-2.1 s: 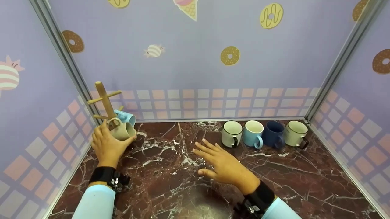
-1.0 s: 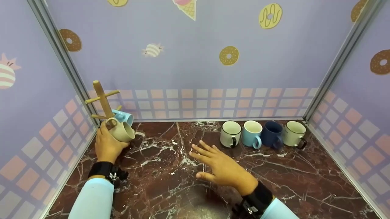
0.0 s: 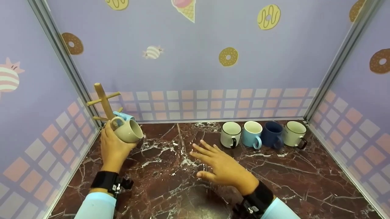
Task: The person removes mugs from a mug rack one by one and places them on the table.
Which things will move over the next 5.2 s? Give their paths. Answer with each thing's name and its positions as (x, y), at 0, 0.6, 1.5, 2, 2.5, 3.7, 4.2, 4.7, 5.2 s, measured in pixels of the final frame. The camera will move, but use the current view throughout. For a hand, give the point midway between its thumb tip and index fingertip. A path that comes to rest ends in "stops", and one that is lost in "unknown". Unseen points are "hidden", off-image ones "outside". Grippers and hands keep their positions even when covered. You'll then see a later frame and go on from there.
beige mug: (129, 131) (149, 125) (185, 128) (196, 138) (197, 150) (204, 141) (204, 141) (200, 141) (196, 142)
left hand: (122, 129) (142, 123) (180, 126) (193, 138) (192, 151) (198, 144) (200, 143) (199, 143) (193, 143)

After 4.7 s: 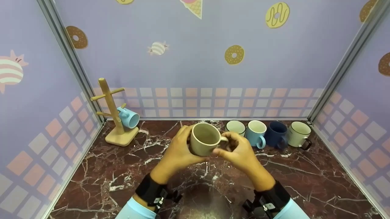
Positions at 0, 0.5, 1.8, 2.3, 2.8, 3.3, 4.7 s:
beige mug: (205, 139) (200, 141) (205, 134) (211, 134) stops
left hand: (204, 141) (197, 141) (193, 136) (197, 142) (197, 144) (197, 145) (198, 150)

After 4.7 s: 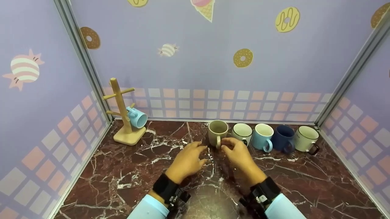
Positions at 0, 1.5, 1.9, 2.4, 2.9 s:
left hand: (205, 151) (122, 84) (114, 78) (116, 82) unknown
right hand: (219, 142) (190, 164) (189, 165) (188, 167) unknown

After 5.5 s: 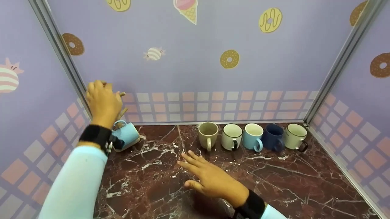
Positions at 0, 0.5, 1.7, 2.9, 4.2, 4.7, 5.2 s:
light blue mug: (127, 134) (127, 134) (127, 132) (168, 121) (207, 139) (208, 141) (203, 148)
left hand: (115, 88) (127, 120) (121, 130) (164, 120) (198, 142) (192, 139) (186, 149)
right hand: (178, 169) (177, 171) (177, 172) (196, 144) (207, 138) (208, 139) (202, 146)

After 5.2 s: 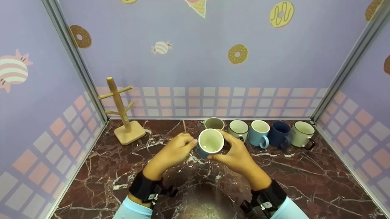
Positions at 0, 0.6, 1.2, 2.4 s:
light blue mug: (210, 143) (203, 136) (186, 120) hidden
left hand: (193, 144) (189, 139) (182, 127) unknown

